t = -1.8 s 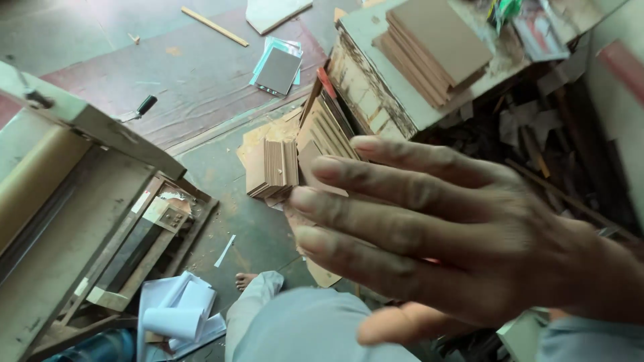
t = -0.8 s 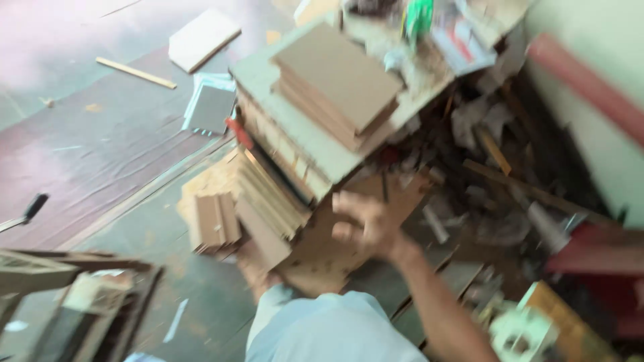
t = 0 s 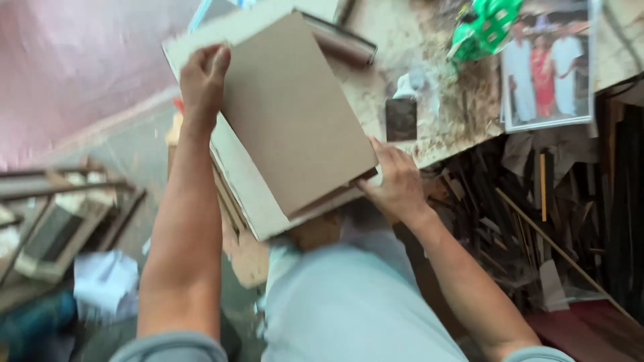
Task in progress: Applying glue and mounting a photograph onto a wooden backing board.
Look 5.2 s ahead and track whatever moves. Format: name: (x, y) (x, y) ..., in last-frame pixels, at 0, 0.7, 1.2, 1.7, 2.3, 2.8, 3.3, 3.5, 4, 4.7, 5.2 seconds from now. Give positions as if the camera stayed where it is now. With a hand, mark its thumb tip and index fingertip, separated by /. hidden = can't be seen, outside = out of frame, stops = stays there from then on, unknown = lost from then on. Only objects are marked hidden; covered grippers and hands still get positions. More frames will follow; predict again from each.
plain brown backing board: (294, 113) (299, 105) (259, 101) (243, 124) (235, 125) hidden hidden hidden (160, 146) (273, 111) (271, 128)
stack of brown boards: (296, 126) (299, 118) (271, 108) (251, 127) (247, 124) (173, 147) (191, 165) (180, 142) (175, 147) (284, 108) (288, 123)
stained brown board: hidden hidden (309, 88) (309, 88) (309, 88) (304, 108) (317, 103) (310, 112) (350, 97) (579, 257) (490, 297)
colourful picture card with white back: hidden hidden (340, 122) (319, 143) (486, 246) (479, 241) (473, 238) stops
left hand: (223, 44)/(214, 37) (248, 81)/(204, 59) (338, 192)/(277, 145) (297, 191)/(258, 163) (304, 200)/(293, 187) (261, 216)/(261, 211) (283, 217)/(280, 207) (286, 214)/(280, 202) (271, 224)/(267, 218) (313, 224)/(276, 176) (276, 182)/(217, 156)
right hand: (354, 179)/(371, 131) (372, 165)/(381, 124) (349, 201)/(349, 157) (355, 175)/(342, 158) (515, 244)/(526, 239) (387, 147)/(390, 130) (349, 158)/(362, 133) (349, 159)/(358, 139) (399, 157)/(408, 153) (631, 315)/(619, 303) (487, 324)/(484, 320)

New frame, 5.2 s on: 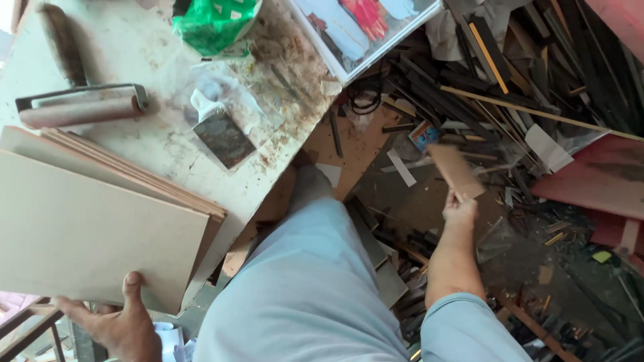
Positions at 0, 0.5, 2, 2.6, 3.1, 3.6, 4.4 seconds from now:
plain brown backing board: (91, 231) (88, 225) (50, 270) (39, 284) stops
stack of brown boards: (111, 206) (102, 207) (99, 245) (94, 243) stops
stained brown board: (456, 171) (437, 116) stops
small dark glue scraper: (224, 140) (224, 140) (193, 153) (208, 136) (239, 111) (206, 115) (152, 137)
left hand: (135, 275)/(58, 303) (139, 285)/(62, 308) (30, 292)/outside (191, 155)/(169, 153) (167, 157)/(143, 132) (170, 143)/(151, 116) (51, 305)/(10, 287)
right hand: (468, 193)/(465, 189) (385, 135)/(383, 131) (157, 197)/(128, 174) (220, 173)/(192, 143) (199, 127)/(199, 116) (181, 129)/(168, 120) (97, 198)/(93, 195)

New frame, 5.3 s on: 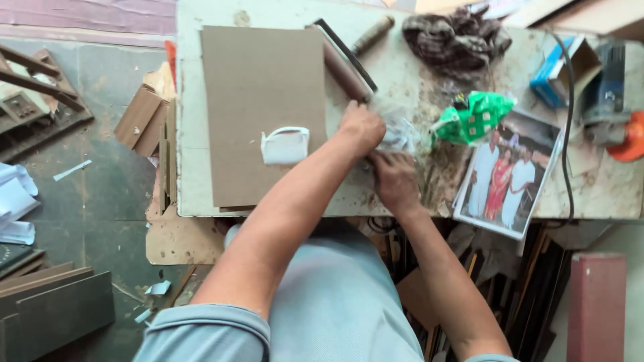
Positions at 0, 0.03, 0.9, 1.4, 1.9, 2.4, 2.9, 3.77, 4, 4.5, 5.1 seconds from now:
plain brown backing board: (266, 114) (266, 114) (266, 114) (266, 114) (233, 131) (239, 120) (237, 118) (251, 123) (266, 122) (276, 116) (263, 123)
small dark glue scraper: (384, 159) (383, 161) (426, 171) (337, 182) (321, 209) (295, 115) (215, 164) (189, 146) (209, 191) (208, 135) (245, 144)
left hand: (375, 128)/(374, 130) (375, 128)/(374, 130) (379, 127)/(382, 125) (230, 192)/(199, 174) (177, 220)/(184, 185) (170, 196)/(205, 161) (174, 199)/(209, 160) (198, 201)/(226, 168) (211, 195)/(242, 167) (218, 191)/(251, 163) (202, 198)/(236, 160)
right hand: (375, 164)/(368, 154) (376, 169)/(367, 158) (423, 174)/(419, 165) (346, 174)/(335, 166) (328, 201)/(314, 178) (290, 117)/(298, 107) (223, 163)/(216, 149) (205, 156)/(180, 150) (204, 200)/(186, 191) (209, 135)/(188, 131) (244, 151)/(229, 149)

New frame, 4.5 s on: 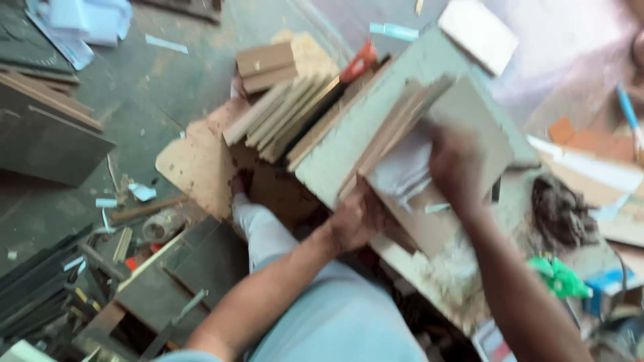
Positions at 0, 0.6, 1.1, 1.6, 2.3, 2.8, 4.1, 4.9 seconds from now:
plain brown backing board: (441, 163) (431, 159) (428, 159) (425, 133) (422, 139) (415, 134) (414, 143) (409, 140)
small dark glue scraper: (431, 139) (436, 165) (445, 159) (380, 196) (408, 196) (406, 223) (453, 161) (527, 155)
left hand: (362, 169)/(401, 174) (352, 163)/(393, 163) (353, 159)/(390, 160) (350, 152)/(383, 151) (353, 146)/(393, 149) (355, 143)/(392, 153) (360, 149)/(393, 156) (352, 156)/(384, 161)
right hand: (429, 139)/(421, 124) (426, 167)/(419, 156) (443, 157)/(440, 143) (404, 200)/(400, 179) (423, 192)/(416, 175) (421, 213)/(411, 194) (451, 171)/(446, 155) (529, 159)/(519, 155)

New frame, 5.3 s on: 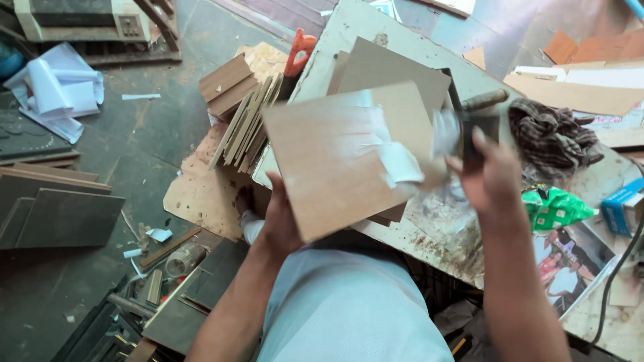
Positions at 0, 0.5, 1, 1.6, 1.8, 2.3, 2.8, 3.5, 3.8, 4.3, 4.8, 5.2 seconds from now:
plain brown backing board: (352, 159) (373, 152) (355, 134) (357, 140) (356, 141) (359, 139) (359, 117) (349, 117) (347, 115) (348, 112) (354, 108) (349, 108)
small dark glue scraper: (467, 136) (381, 218) (373, 108) (317, 159) (310, 173) (354, 120) (322, 195) (357, 181) (383, 149) (395, 135) (380, 167) (395, 208)
left hand: (282, 173)/(330, 162) (331, 175)/(369, 169) (271, 176)/(320, 160) (286, 179)/(332, 160) (284, 181)/(333, 165) (285, 180)/(332, 158) (288, 172)/(329, 158) (284, 168)/(322, 151) (282, 168)/(324, 154) (283, 163)/(326, 148) (293, 159)/(332, 149) (287, 160)/(328, 151)
right hand: (478, 132)/(470, 120) (402, 215)/(386, 202) (373, 115)/(372, 105) (329, 158)/(306, 147) (320, 186)/(296, 171) (362, 145)/(353, 140) (329, 212)/(325, 180) (373, 175)/(362, 161) (379, 168)/(373, 156) (404, 145)/(391, 133) (392, 179)/(387, 158) (405, 212)/(398, 197)

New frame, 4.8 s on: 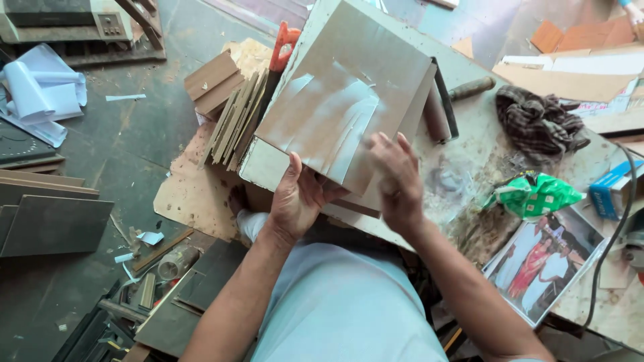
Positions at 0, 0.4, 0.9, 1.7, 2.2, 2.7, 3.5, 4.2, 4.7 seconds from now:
plain brown backing board: (347, 98) (342, 99) (356, 121) (355, 127) (357, 129) (356, 123) (360, 106) (360, 113) (359, 113)
small dark glue scraper: (377, 156) (394, 197) (440, 57) (426, 64) (410, 112) (402, 131) (357, 176) (461, 159) (429, 94)
left hand: (288, 153)/(328, 141) (283, 155)/(323, 143) (292, 171)/(322, 157) (291, 168)/(326, 153) (292, 170)/(329, 158) (287, 167)/(328, 154) (288, 161)/(332, 150) (295, 164)/(330, 148) (305, 167)/(323, 148)
right hand: (390, 167)/(384, 147) (405, 201)/(397, 186) (443, 60)/(444, 53) (420, 73)/(418, 70) (407, 119)/(402, 112) (393, 139)/(385, 132) (370, 175)/(355, 158) (459, 161)/(449, 145) (434, 101)/(428, 89)

